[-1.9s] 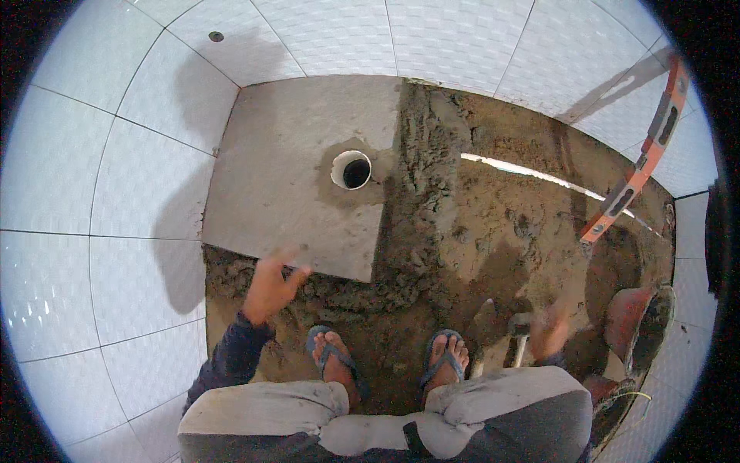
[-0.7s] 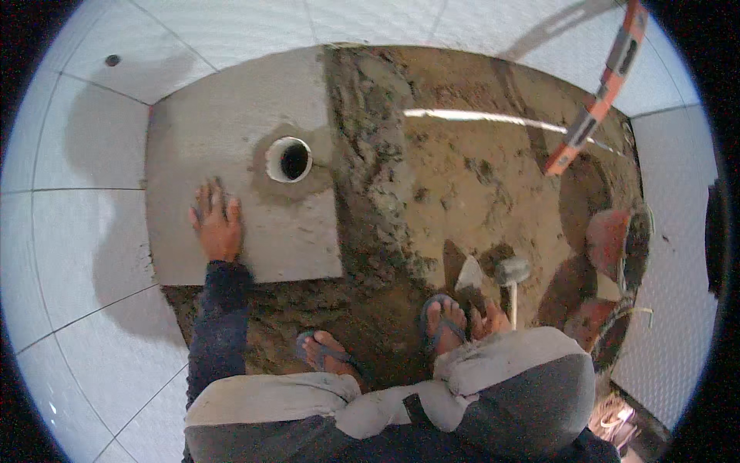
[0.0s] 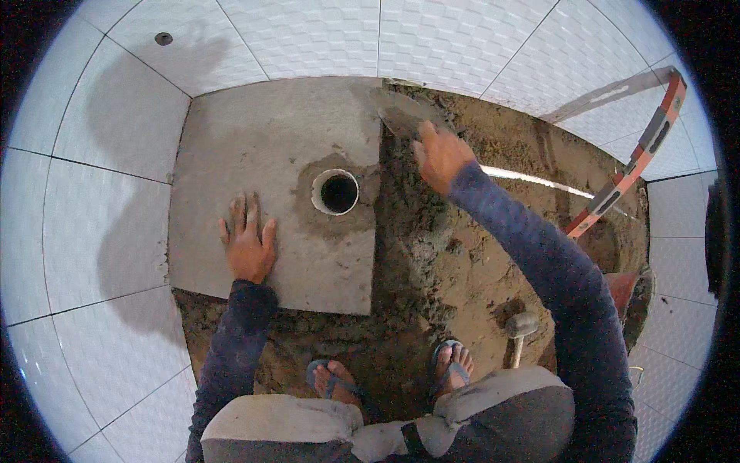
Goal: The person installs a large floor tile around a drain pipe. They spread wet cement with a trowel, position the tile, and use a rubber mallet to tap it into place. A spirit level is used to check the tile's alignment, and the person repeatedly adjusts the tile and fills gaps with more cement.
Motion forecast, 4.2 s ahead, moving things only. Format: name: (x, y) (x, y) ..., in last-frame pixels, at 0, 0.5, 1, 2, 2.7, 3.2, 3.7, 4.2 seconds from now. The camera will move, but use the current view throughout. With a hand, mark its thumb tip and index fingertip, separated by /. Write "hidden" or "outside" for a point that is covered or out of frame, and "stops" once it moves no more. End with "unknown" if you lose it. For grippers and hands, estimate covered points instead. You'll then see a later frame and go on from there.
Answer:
pointed steel trowel: (410, 125) (422, 121) (417, 123) (439, 114) (404, 195) (584, 330) (597, 418) (571, 414)
left hand: (270, 222)/(253, 198) (268, 224)/(253, 197) (267, 224)/(250, 200) (268, 221)/(251, 196) (270, 218)/(251, 194) (249, 211)/(237, 193) (235, 205)/(232, 190) (264, 200)/(263, 189)
right hand: (418, 143)/(426, 132) (424, 130)/(426, 132) (430, 116)/(423, 122) (452, 123)/(452, 118) (422, 222)/(427, 218) (571, 351)/(580, 339) (589, 425)/(594, 427) (563, 417)/(564, 414)

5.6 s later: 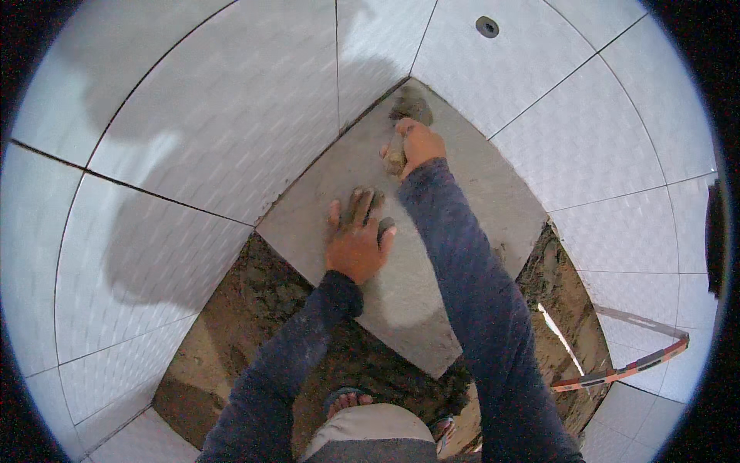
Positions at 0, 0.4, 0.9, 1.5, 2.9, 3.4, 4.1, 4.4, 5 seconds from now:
pointed steel trowel: (407, 119) (408, 138) (439, 119) (447, 116) (424, 121) (421, 139) (405, 158) (402, 158) (407, 140)
right hand: (397, 137)/(401, 129) (414, 163)/(416, 154) (453, 133)/(453, 128) (450, 122)/(459, 114) (433, 151)/(438, 134) (436, 141)/(428, 145) (411, 163)/(411, 161) (403, 171)/(407, 186) (409, 154)/(422, 154)

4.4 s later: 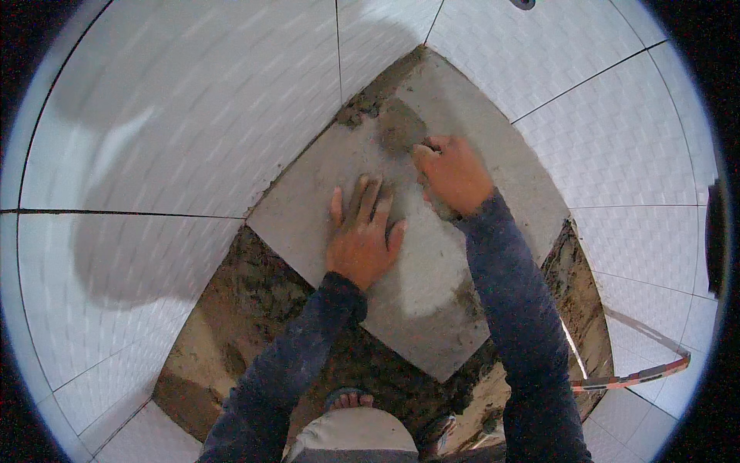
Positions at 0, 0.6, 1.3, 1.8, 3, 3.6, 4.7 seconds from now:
pointed steel trowel: (413, 141) (420, 121) (386, 161) (403, 136) (406, 124) (394, 139) (369, 172)
right hand: (414, 158)/(418, 174) (421, 138)/(437, 138) (409, 170)/(407, 159) (428, 145)/(434, 137) (419, 145)/(426, 132) (409, 145)/(410, 141) (389, 192)/(390, 184)

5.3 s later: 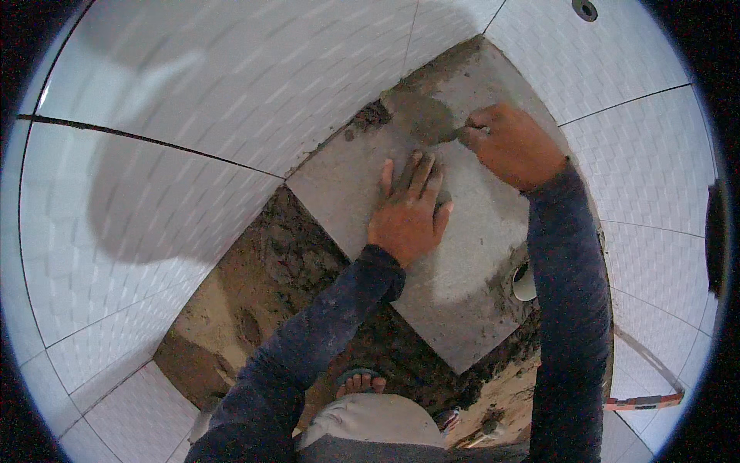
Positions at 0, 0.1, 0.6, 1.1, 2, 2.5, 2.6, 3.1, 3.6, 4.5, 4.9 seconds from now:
pointed steel trowel: (445, 128) (422, 149) (428, 137) (386, 149) (459, 132) (436, 140) (443, 141) (461, 110) (399, 155) (390, 190) (356, 209)
left hand: (450, 205)/(437, 168) (449, 207)/(435, 172) (450, 201)/(437, 172) (453, 206)/(440, 193) (454, 207)/(444, 175) (453, 205)/(443, 176) (453, 206)/(445, 175) (457, 207)/(444, 183) (383, 233)/(386, 221) (305, 243)/(300, 229) (300, 245)/(295, 231)
right hand: (464, 137)/(467, 129) (454, 155)/(461, 151) (454, 168)/(450, 155) (420, 150)/(423, 137) (473, 149)/(482, 142) (459, 157)/(466, 146) (462, 159)/(466, 141) (490, 124)/(493, 111) (407, 189)/(412, 181) (412, 206)/(425, 195) (382, 230)/(379, 209)

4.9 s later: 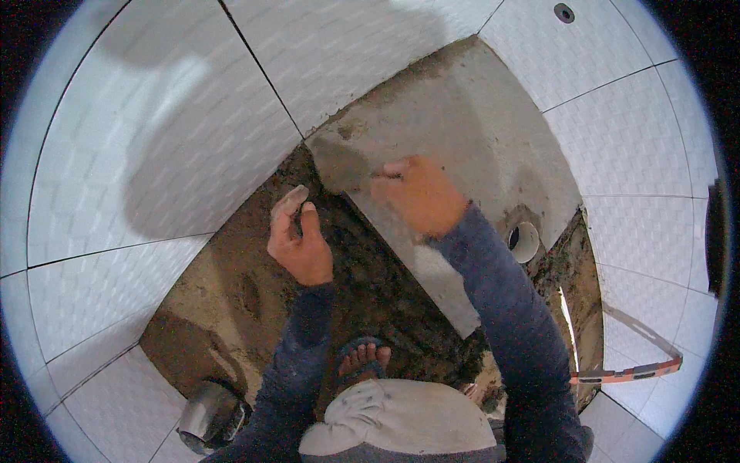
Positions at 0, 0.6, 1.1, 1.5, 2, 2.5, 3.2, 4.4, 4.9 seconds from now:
pointed steel trowel: (361, 174) (477, 71) (500, 64) (492, 57) (465, 97) (504, 65) (445, 84) outside (546, 409)
left hand: (306, 207)/(303, 193) (426, 158)/(415, 136) (429, 160)/(415, 140) (427, 162)/(414, 144) (426, 160)/(413, 140) (425, 162)/(415, 140) (409, 162)/(412, 141) (372, 189)/(388, 168) (413, 255)/(416, 232)
right hand: (385, 192)/(383, 175) (496, 76)/(496, 72) (511, 70)/(512, 75) (500, 69)/(502, 72) (476, 108)/(481, 112) (507, 78)/(515, 80) (458, 94)/(460, 96) outside (539, 436)/(549, 426)

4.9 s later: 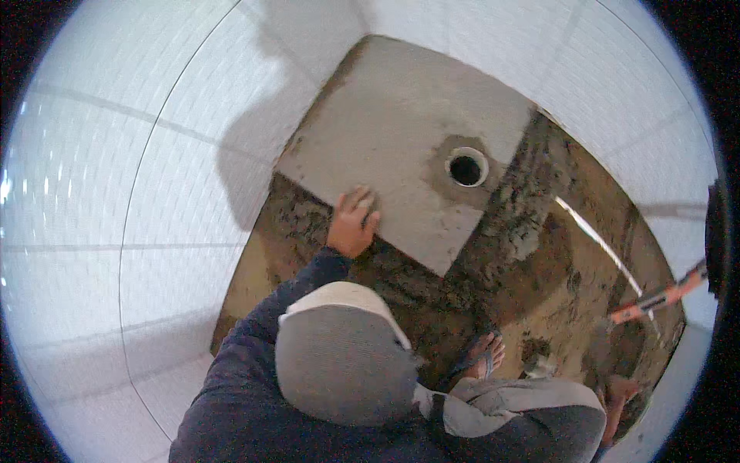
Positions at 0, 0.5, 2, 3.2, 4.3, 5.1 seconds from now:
pointed steel trowel: (602, 359) (362, 224) (388, 52) (383, 52) (393, 54) (386, 58)
left hand: (375, 216)/(372, 198) (287, 247)/(283, 235) (364, 110)/(351, 100) (367, 114)/(349, 103) stops
right hand: (599, 396)/(610, 381) (374, 242)/(381, 223) (382, 68)/(396, 61) (381, 51)/(386, 52) (398, 58)/(398, 57) (388, 54)/(390, 57)

